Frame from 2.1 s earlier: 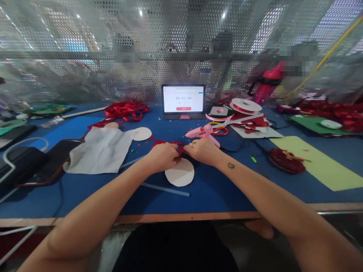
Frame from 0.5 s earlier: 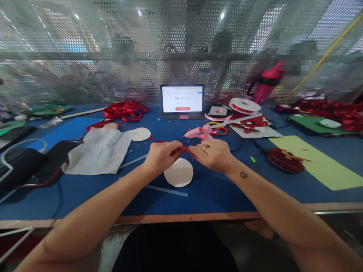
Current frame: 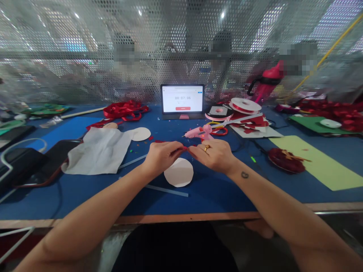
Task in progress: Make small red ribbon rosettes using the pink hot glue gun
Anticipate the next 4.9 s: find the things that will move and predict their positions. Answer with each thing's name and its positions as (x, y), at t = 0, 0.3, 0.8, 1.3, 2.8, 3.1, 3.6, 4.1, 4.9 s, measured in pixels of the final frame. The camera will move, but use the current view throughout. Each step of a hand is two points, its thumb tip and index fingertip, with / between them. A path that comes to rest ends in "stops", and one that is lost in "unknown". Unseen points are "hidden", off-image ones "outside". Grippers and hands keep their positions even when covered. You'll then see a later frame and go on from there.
right hand: (193, 148)/(194, 151) (193, 148)/(193, 151) (191, 147)/(190, 143) (191, 149)/(189, 147) (191, 148)/(188, 148) (191, 149)/(189, 148) (191, 150)/(188, 150) (191, 152)/(189, 151) (193, 153)/(190, 154)

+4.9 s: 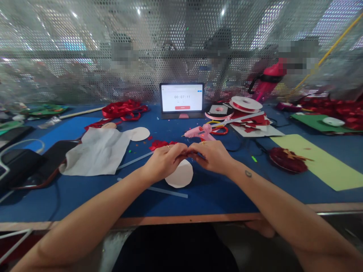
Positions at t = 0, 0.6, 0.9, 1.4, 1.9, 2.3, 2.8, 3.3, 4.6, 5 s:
small red ribbon piece: (188, 153) (188, 152) (187, 152) (186, 150) (188, 152) (180, 151) (171, 142) hidden hidden hidden
left hand: (186, 154)/(186, 154) (186, 153)/(187, 153) (183, 153)/(186, 156) (184, 149)/(185, 153) (186, 152)/(185, 156) (181, 149)/(179, 155) (173, 137)/(170, 143) (177, 148)/(174, 149) (161, 149)/(162, 150) (175, 151)/(177, 152)
right hand: (193, 153)/(189, 154) (191, 153)/(190, 153) (192, 155)/(189, 156) (191, 152)/(189, 152) (189, 155)/(189, 155) (191, 153)/(188, 153) (194, 145)/(193, 146) (194, 145)/(191, 146) (186, 157)/(184, 145) (198, 145)/(210, 148)

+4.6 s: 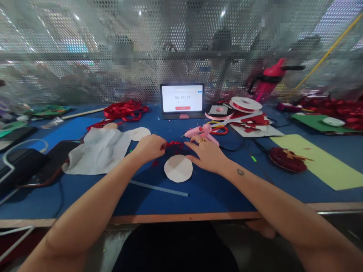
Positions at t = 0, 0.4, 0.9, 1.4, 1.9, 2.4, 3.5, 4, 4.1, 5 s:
pink hot glue gun: (202, 131) (202, 131) (202, 131) (204, 126) (206, 130) (206, 138) (202, 141) stops
white round disc: (179, 168) (179, 168) (179, 169) (174, 177) stops
small red ribbon piece: hidden (177, 150) (185, 161) (181, 158) (184, 156) stops
left hand: (161, 148)/(163, 150) (176, 150)/(177, 152) (183, 161)/(186, 162) (180, 162)/(180, 163) (184, 157)/(184, 158) (179, 158)/(184, 159) stops
right hand: (187, 156)/(185, 145) (198, 145)/(210, 148) (203, 141)/(210, 137) (204, 135)/(205, 136) (205, 139)/(206, 137) (206, 147)/(212, 145) (203, 150)/(216, 149) (204, 148)/(215, 147) (204, 149)/(216, 147) (205, 150)/(216, 150)

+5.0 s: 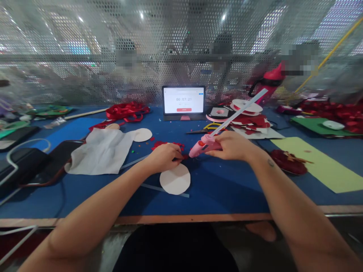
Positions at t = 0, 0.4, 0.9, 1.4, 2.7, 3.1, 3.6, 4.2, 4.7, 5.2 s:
pink hot glue gun: (205, 144) (206, 132) stops
small red ribbon piece: (185, 156) (185, 156) (185, 157) (185, 157) (186, 154) (187, 153) (187, 150) stops
left hand: (179, 160)/(184, 161) (180, 159)/(184, 161) (179, 159)/(183, 161) (178, 160)/(182, 163) (180, 156)/(182, 151) (183, 155)/(184, 156) (185, 152)/(185, 153) (186, 151)/(187, 152) stops
right hand: (207, 152)/(218, 152) (204, 140)/(210, 141) (210, 150)/(223, 152) (190, 157)/(190, 157) (192, 153)/(192, 154) (192, 153)/(193, 154) (192, 151)/(191, 151) stops

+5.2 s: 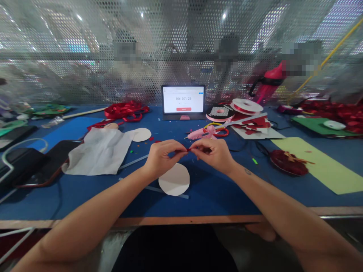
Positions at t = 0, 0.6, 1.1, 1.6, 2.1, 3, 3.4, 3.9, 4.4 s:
left hand: (186, 151)/(187, 153) (185, 151)/(187, 150) (184, 152)/(187, 150) (183, 155)/(188, 152) (182, 156)/(188, 152) (183, 155)/(186, 150) (183, 155)/(187, 150) (182, 156)/(186, 149) (186, 155)/(182, 146)
right hand: (192, 151)/(190, 150) (192, 151)/(190, 150) (193, 153)/(189, 153) (193, 154)/(192, 156) (190, 155)/(190, 153) (194, 154)/(190, 158) (193, 154)/(190, 159) (191, 154)/(191, 153) (190, 154)/(190, 153)

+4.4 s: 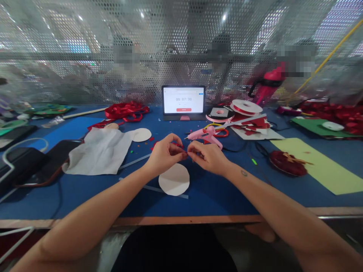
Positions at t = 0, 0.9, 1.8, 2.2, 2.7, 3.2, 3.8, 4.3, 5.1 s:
small red ribbon piece: (187, 153) (173, 143) hidden hidden hidden hidden hidden hidden hidden
left hand: (186, 156)/(182, 147) (176, 138)/(175, 143) (180, 144)/(181, 141) (184, 148)/(185, 149) (200, 183)/(194, 179) (180, 148)/(183, 149) (171, 143)/(171, 146) (179, 151)/(180, 152) (182, 149)/(184, 151)
right hand: (190, 154)/(190, 154) (197, 144)/(193, 145) (199, 147)/(193, 143) (195, 154)/(186, 149) (197, 142)/(193, 142) (198, 145)/(209, 152) (213, 148)/(223, 144) (205, 144)/(214, 145) (208, 137)/(210, 140)

